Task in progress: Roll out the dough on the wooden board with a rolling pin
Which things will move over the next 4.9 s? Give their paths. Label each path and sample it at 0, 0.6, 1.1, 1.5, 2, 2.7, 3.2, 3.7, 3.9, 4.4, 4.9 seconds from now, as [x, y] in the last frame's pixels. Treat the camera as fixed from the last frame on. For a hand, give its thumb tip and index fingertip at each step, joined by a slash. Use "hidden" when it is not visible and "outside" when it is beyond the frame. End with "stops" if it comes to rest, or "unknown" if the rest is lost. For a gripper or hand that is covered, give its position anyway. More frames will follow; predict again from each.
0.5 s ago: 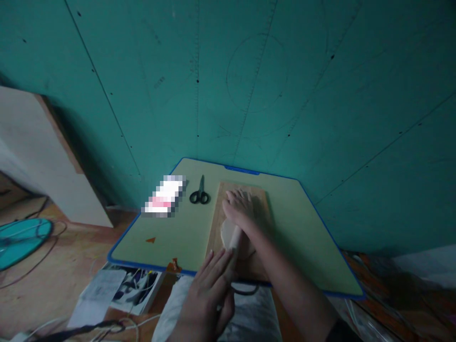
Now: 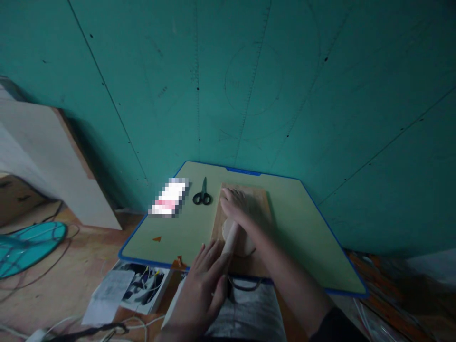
wooden rolling pin: [231, 237] [232, 237] [233, 238] [243, 240] [252, 240] [237, 238] [233, 232] [236, 247] [237, 253] [240, 238] [239, 226]
left hand: [219, 276]/[233, 254] [218, 254]/[224, 233] [227, 264]/[234, 238] [238, 279]/[245, 246] [256, 294]/[258, 260] [227, 248]/[226, 229] [214, 213]/[217, 206] [216, 240]/[215, 227] [216, 254]/[215, 233] [228, 226]/[229, 216] [231, 204]/[227, 205]
right hand: [224, 198]/[220, 192] [244, 213]/[237, 204] [236, 206]/[234, 204] [249, 217]/[244, 204] [261, 224]/[252, 209] [246, 215]/[242, 204] [252, 222]/[251, 205] [255, 240]/[252, 220] [256, 249]/[254, 226] [254, 231]/[250, 218] [253, 208]/[249, 201]

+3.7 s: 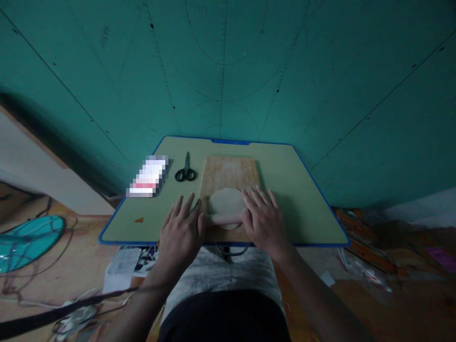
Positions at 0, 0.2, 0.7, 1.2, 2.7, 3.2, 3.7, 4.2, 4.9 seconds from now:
wooden rolling pin: [224, 219] [226, 223] [229, 210] [229, 198] [229, 223] [225, 205] [223, 212] [211, 214] [233, 201]
left hand: [203, 214]/[202, 202] [204, 227]/[202, 207] [215, 199]/[217, 190] [218, 177]/[215, 179] [220, 224]/[215, 204] [218, 179]/[217, 180] [217, 182]/[218, 180] [202, 190]/[204, 182] [217, 178]/[213, 179]
right hand: [244, 209]/[240, 191] [245, 217]/[243, 196] [243, 201]/[239, 189] [242, 179]/[238, 173] [240, 221]/[242, 201] [237, 203]/[239, 189] [239, 238]/[224, 206] [222, 242]/[209, 214] [248, 176]/[248, 181]

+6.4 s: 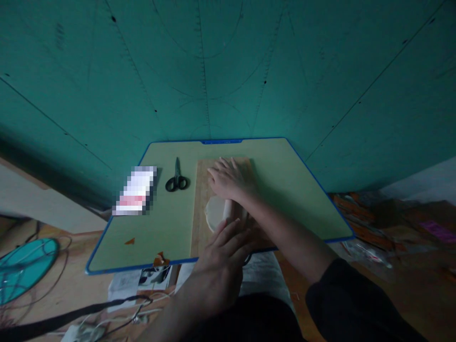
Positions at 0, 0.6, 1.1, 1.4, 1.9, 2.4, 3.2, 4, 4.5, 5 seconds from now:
wooden rolling pin: [229, 209] [242, 214] [250, 210] [235, 213] [232, 209] [246, 211] [249, 213] [213, 207] [220, 216] [226, 222]
left hand: [235, 265]/[260, 246] [247, 265]/[271, 260] [237, 249]/[259, 241] [214, 227]/[227, 212] [222, 228]/[222, 206] [244, 243]/[241, 215] [246, 245]/[253, 219] [192, 195]/[194, 191] [196, 218]/[199, 203] [205, 222]/[207, 205]
right hand: [209, 177]/[208, 171] [235, 180]/[230, 171] [255, 187]/[250, 174] [239, 182]/[236, 170] [227, 180]/[225, 168] [245, 188]/[241, 177] [253, 191]/[247, 181] [224, 172]/[224, 171] [229, 189]/[228, 183] [241, 205]/[236, 196]

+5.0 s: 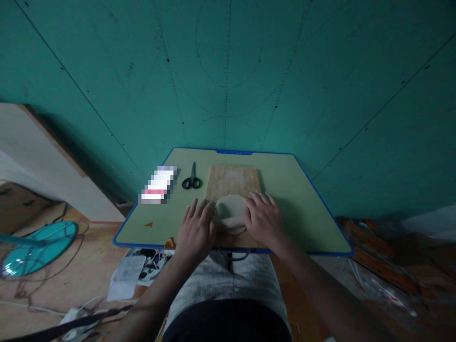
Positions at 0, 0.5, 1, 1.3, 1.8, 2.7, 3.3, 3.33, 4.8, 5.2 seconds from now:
wooden rolling pin: [231, 222] [228, 206] [229, 209] [238, 221] [229, 223] [221, 218] [237, 225] [236, 225] [214, 216] [232, 218]
left hand: [213, 218]/[216, 205] [211, 186]/[211, 186] [216, 195]/[216, 195] [232, 244]/[239, 224] [223, 250]/[238, 236] [214, 245]/[219, 222] [227, 257]/[244, 239] [226, 256]/[242, 238] [206, 243]/[213, 220] [233, 254]/[255, 239]
right hand: [246, 208]/[242, 201] [240, 186]/[238, 185] [243, 191]/[240, 190] [243, 203]/[236, 191] [225, 200]/[217, 190] [215, 191]/[210, 186] [236, 207]/[226, 194] [234, 206]/[224, 192] [206, 189]/[199, 185] [230, 199]/[219, 189]

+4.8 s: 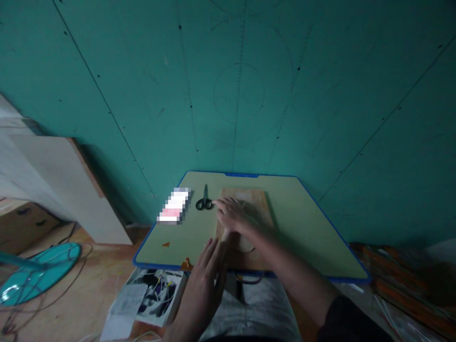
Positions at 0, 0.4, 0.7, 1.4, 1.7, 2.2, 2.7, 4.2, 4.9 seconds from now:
wooden rolling pin: [226, 237] [243, 240] [237, 242] [224, 248] [220, 247] [221, 241] [237, 238] [223, 246] [238, 237]
left hand: [219, 265]/[226, 241] [247, 278]/[268, 261] [235, 284]/[251, 268] [221, 283]/[233, 267] [219, 279]/[228, 262] [222, 275]/[225, 242] [243, 270]/[259, 246] [219, 274]/[224, 243] [228, 266]/[244, 246]
right hand: [218, 210]/[211, 206] [240, 220]/[230, 210] [225, 217]/[217, 209] [207, 212]/[201, 206] [199, 214]/[196, 208] [199, 214]/[195, 210] [225, 214]/[216, 208] [207, 215]/[207, 206] [240, 214]/[237, 204]

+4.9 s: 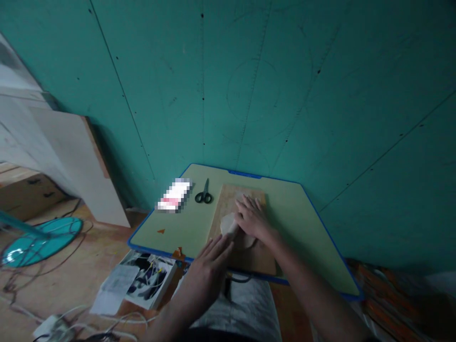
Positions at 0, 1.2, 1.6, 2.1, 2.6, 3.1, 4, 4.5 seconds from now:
wooden rolling pin: [232, 234] [225, 224] [239, 229] [239, 220] [239, 212] [240, 212] [241, 233] [243, 245]
left hand: [219, 260]/[237, 243] [213, 234]/[215, 223] [220, 233]/[219, 223] [229, 206]/[228, 196] [232, 195]/[230, 192] [234, 198]/[228, 193] [224, 233]/[230, 226] [219, 226]/[224, 227]
right hand: [237, 212]/[236, 201] [235, 206]/[234, 195] [249, 234]/[252, 214] [248, 215]/[250, 206] [248, 202]/[249, 195] [247, 204]/[248, 192] [255, 243]/[251, 224] [268, 249]/[260, 252]

